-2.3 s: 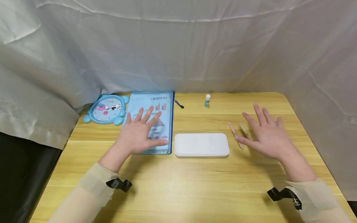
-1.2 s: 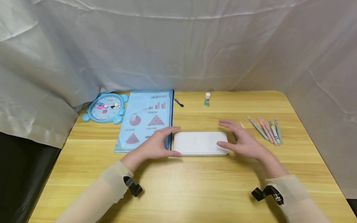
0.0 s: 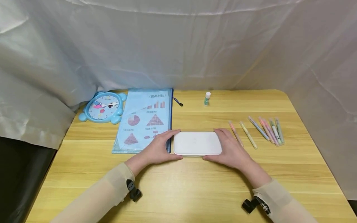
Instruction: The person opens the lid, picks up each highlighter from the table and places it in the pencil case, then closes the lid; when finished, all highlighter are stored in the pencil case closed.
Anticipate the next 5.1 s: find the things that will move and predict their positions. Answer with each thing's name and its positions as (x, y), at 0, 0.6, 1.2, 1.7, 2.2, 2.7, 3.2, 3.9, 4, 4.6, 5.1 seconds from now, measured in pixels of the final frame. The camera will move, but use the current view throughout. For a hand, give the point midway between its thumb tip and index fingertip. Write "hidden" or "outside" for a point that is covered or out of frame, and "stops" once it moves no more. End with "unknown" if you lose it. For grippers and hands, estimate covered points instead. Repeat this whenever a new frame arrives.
white pencil case: (199, 143) (198, 143) (198, 142) (200, 142) (201, 140) (202, 136) (202, 135) stops
right hand: (209, 143) (209, 145) (209, 142) (211, 136) (215, 128) (220, 119) (221, 116) (222, 114) stops

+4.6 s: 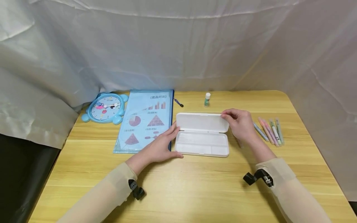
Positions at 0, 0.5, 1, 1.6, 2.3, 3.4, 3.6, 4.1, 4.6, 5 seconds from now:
orange highlighter: (230, 129) (230, 129) (230, 129) (230, 129) (234, 131) (248, 117) (241, 116) (217, 123) (203, 130) (201, 134)
right hand: (222, 115) (223, 114) (225, 111) (242, 120) (239, 137) (253, 125) (247, 123) (224, 128) (211, 133) (208, 136)

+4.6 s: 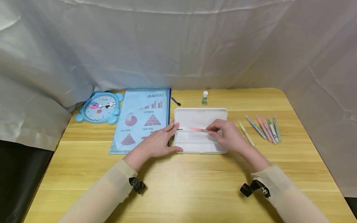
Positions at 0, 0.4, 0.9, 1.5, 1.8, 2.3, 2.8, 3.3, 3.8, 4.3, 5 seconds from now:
orange highlighter: (202, 130) (200, 134) (198, 139) stops
yellow highlighter: (246, 133) (246, 133) (246, 133) (246, 133) (246, 133) (246, 133) (246, 131) (246, 129) (243, 115) (223, 116) (199, 128)
right hand: (209, 132) (206, 135) (204, 138) (211, 134) (224, 131) (245, 132) (249, 138) (251, 136) (248, 123) (230, 122) (208, 131)

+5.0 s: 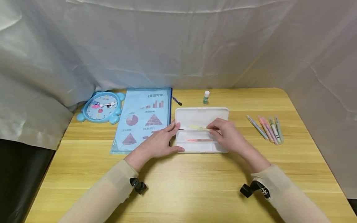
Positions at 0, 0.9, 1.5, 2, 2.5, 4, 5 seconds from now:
yellow highlighter: (201, 128) (199, 137) stops
right hand: (210, 131) (207, 138) (210, 136) (222, 131) (243, 126) (263, 133) (260, 133)

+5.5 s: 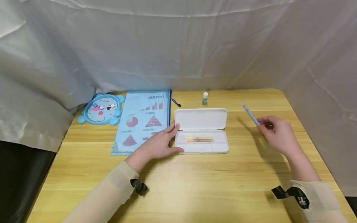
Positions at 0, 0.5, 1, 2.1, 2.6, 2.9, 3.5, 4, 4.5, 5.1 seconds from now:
blue highlighter: (252, 116) (241, 112) (217, 120) (198, 134) stops
right hand: (258, 123) (248, 119) (226, 124) (207, 135) (207, 135) (210, 133) (243, 125) (270, 131) (267, 137) (264, 138)

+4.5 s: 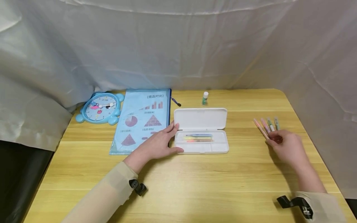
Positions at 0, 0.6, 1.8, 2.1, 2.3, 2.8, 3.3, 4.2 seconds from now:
orange highlighter: (262, 130) (260, 131) (238, 122) (225, 126) (215, 127) (204, 129) (199, 132) (197, 132)
right hand: (268, 138) (264, 139) (246, 129) (233, 130) (225, 131) (214, 132) (208, 133) (207, 133)

